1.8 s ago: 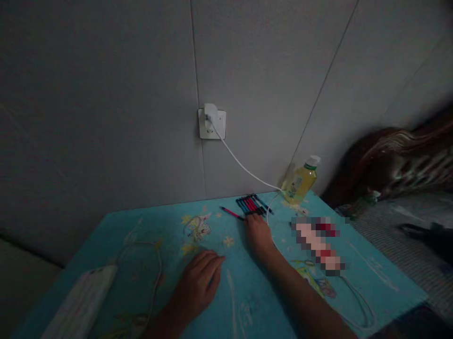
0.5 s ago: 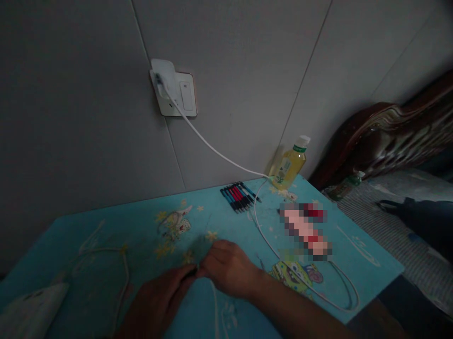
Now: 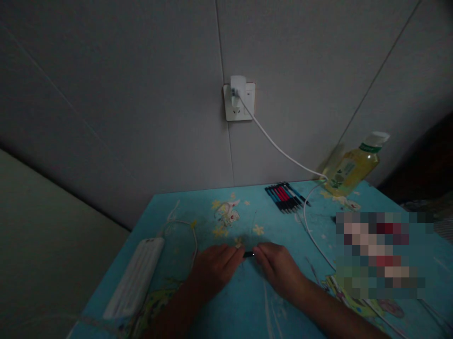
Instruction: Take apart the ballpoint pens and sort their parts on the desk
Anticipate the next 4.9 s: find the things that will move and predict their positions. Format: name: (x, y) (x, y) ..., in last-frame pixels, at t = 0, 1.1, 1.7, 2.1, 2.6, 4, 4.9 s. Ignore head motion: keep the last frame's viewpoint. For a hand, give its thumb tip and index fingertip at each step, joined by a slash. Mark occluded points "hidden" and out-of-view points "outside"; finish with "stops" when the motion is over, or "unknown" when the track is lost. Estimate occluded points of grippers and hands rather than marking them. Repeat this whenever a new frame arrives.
red ballpoint pen barrel: (246, 254) (246, 254) (242, 250) (240, 234) (238, 237) (251, 243) (248, 250)
long white power bank: (136, 276) (136, 276) (136, 276) (125, 285) (115, 281) (128, 272) (128, 272)
left hand: (240, 259)/(243, 252) (242, 260)/(245, 251) (243, 255)/(245, 240) (180, 231)/(175, 220) (160, 240)/(161, 228) (248, 251)/(251, 243) (242, 259)/(253, 244)
right hand: (254, 249)/(258, 265) (254, 249)/(259, 268) (253, 251)/(250, 251) (260, 240)/(256, 237) (260, 241)/(255, 237) (260, 239)/(258, 252) (309, 231)/(305, 226)

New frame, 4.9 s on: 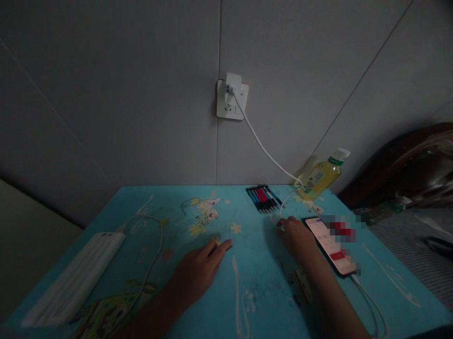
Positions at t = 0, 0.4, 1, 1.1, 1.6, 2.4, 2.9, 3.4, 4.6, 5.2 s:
red ballpoint pen barrel: (225, 248) (221, 249) (217, 249) (215, 247) (219, 248) (219, 247) (220, 248) (222, 245) (219, 252) (218, 248)
left hand: (218, 257)/(231, 242) (219, 256)/(227, 248) (219, 252)/(220, 250) (218, 250)/(219, 248) (220, 252)/(221, 251) (219, 252)/(223, 245) (219, 252)/(223, 246) (217, 253)/(227, 242) (218, 255)/(217, 257) (213, 250)/(219, 246)
right hand: (282, 230)/(279, 226) (286, 227)/(285, 229) (219, 217)/(218, 218) (219, 218)/(218, 219) (224, 243)/(225, 253) (253, 223)/(247, 221) (254, 221)/(248, 214) (227, 242)/(226, 250) (225, 251)/(226, 259) (226, 249)/(225, 258)

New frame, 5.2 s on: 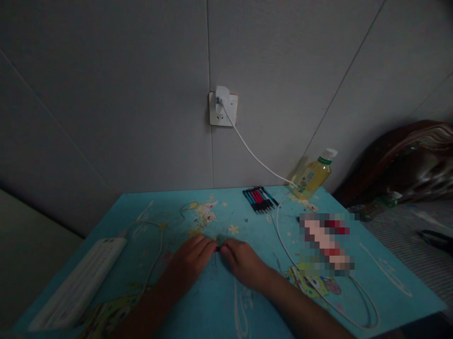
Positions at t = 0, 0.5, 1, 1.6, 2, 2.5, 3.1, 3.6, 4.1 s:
left hand: (211, 250)/(217, 247) (213, 256)/(217, 255) (216, 258)/(218, 264) (209, 249)/(212, 249) (211, 251)/(217, 247) (211, 251)/(219, 246) (214, 256)/(213, 256) (214, 255)/(212, 262) (212, 253)/(211, 255)
right hand: (224, 249)/(223, 257) (223, 252)/(224, 258) (221, 257)/(225, 259) (222, 253)/(218, 252) (224, 252)/(221, 266) (224, 251)/(221, 267) (224, 255)/(225, 267) (224, 257)/(226, 261) (221, 255)/(225, 257)

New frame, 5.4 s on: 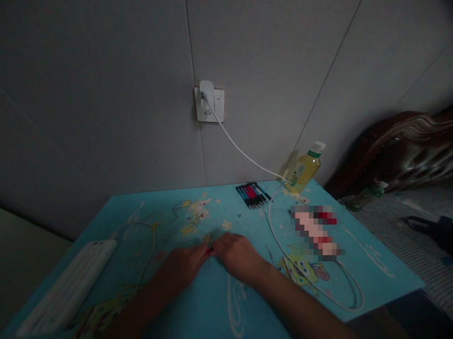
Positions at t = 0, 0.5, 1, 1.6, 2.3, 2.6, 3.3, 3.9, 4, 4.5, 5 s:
red ballpoint pen barrel: (207, 252) (207, 246) (205, 245) (204, 246) (207, 248) (208, 246) (207, 244) (205, 244) (205, 245) (207, 247) (198, 238)
black pen grip section: hidden hidden (215, 242) (218, 242) (219, 244) (221, 243) (220, 240) (222, 239) (222, 239) (221, 242) (232, 225)
left hand: (209, 253)/(206, 258) (204, 250)/(201, 254) (204, 249)/(200, 253) (205, 249)/(201, 252) (207, 251)/(203, 254) (205, 249)/(203, 252) (201, 248)/(209, 240) (206, 248)/(205, 249) (205, 246)/(205, 248) (207, 248)/(207, 248) (198, 242)/(202, 242)
right hand: (215, 253)/(218, 255) (214, 247)/(213, 250) (214, 248)/(209, 241) (216, 244)/(211, 242) (215, 246)/(213, 251) (216, 245)/(211, 248) (216, 244)/(214, 241) (217, 243)/(212, 240) (217, 242)/(211, 241) (217, 246)/(211, 244) (226, 227)/(225, 225)

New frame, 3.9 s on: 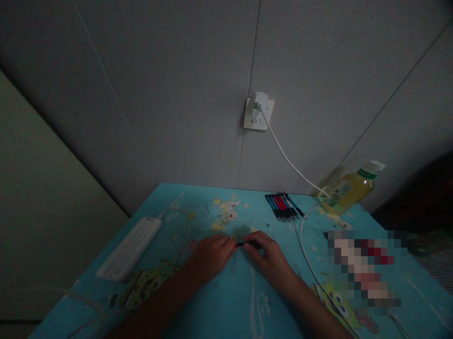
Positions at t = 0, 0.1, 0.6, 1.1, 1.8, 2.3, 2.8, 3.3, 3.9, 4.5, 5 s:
red ballpoint pen barrel: (234, 245) (233, 246) (235, 248) (227, 237) (227, 249) (222, 247) (224, 254) (221, 245) (224, 248) stops
black pen grip section: (251, 244) (252, 244) (250, 247) (264, 233) (254, 244) (249, 240) (251, 243) (261, 232) (252, 234) stops
thin white ink refill: hidden hidden hidden (235, 234) (233, 237) (228, 238) (233, 246) (227, 239) (232, 241) stops
left hand: (234, 249)/(232, 250) (233, 247)/(232, 249) (235, 249)/(234, 250) (227, 241)/(229, 242) (241, 244)/(239, 254) (236, 242)/(238, 245) (237, 249)/(232, 259) (234, 246)/(229, 250) (236, 245)/(231, 255) (234, 243)/(228, 252) (235, 243)/(234, 248)
right hand: (247, 247)/(242, 243) (247, 246)/(241, 243) (245, 249)/(240, 246) (257, 233)/(255, 231) (245, 248)/(246, 241) (248, 244)/(248, 239) (246, 247)/(245, 244) (256, 233)/(254, 233) (246, 238)/(247, 239) (247, 239)/(249, 241) (253, 236)/(253, 228)

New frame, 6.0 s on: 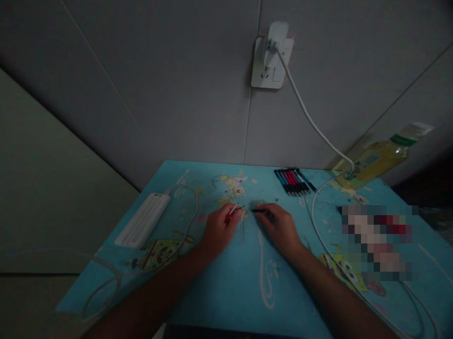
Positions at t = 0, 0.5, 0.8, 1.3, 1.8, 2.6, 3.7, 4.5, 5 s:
red ballpoint pen barrel: (228, 218) (219, 203) (228, 203) (240, 221) (228, 208) (244, 211) (257, 216) (250, 216) (220, 192)
black pen grip section: (260, 211) (266, 207) (265, 201) stops
thin white ink refill: (233, 210) (225, 198) (236, 198) (247, 219) (264, 199) (252, 198) stops
left hand: (240, 212)/(240, 215) (223, 202)/(224, 201) (235, 202)/(231, 203) (244, 221)/(241, 221) (231, 207)/(233, 207) (240, 213)/(244, 206) (255, 232)/(254, 237) (249, 231)/(254, 224) (224, 204)/(227, 201)
right hand: (260, 214)/(257, 209) (267, 210)/(268, 208) (265, 203)/(267, 199) (253, 222)/(250, 222) (272, 205)/(272, 207) (261, 212)/(256, 212) (261, 215)/(259, 197) (251, 222)/(244, 215) (259, 218)/(251, 215)

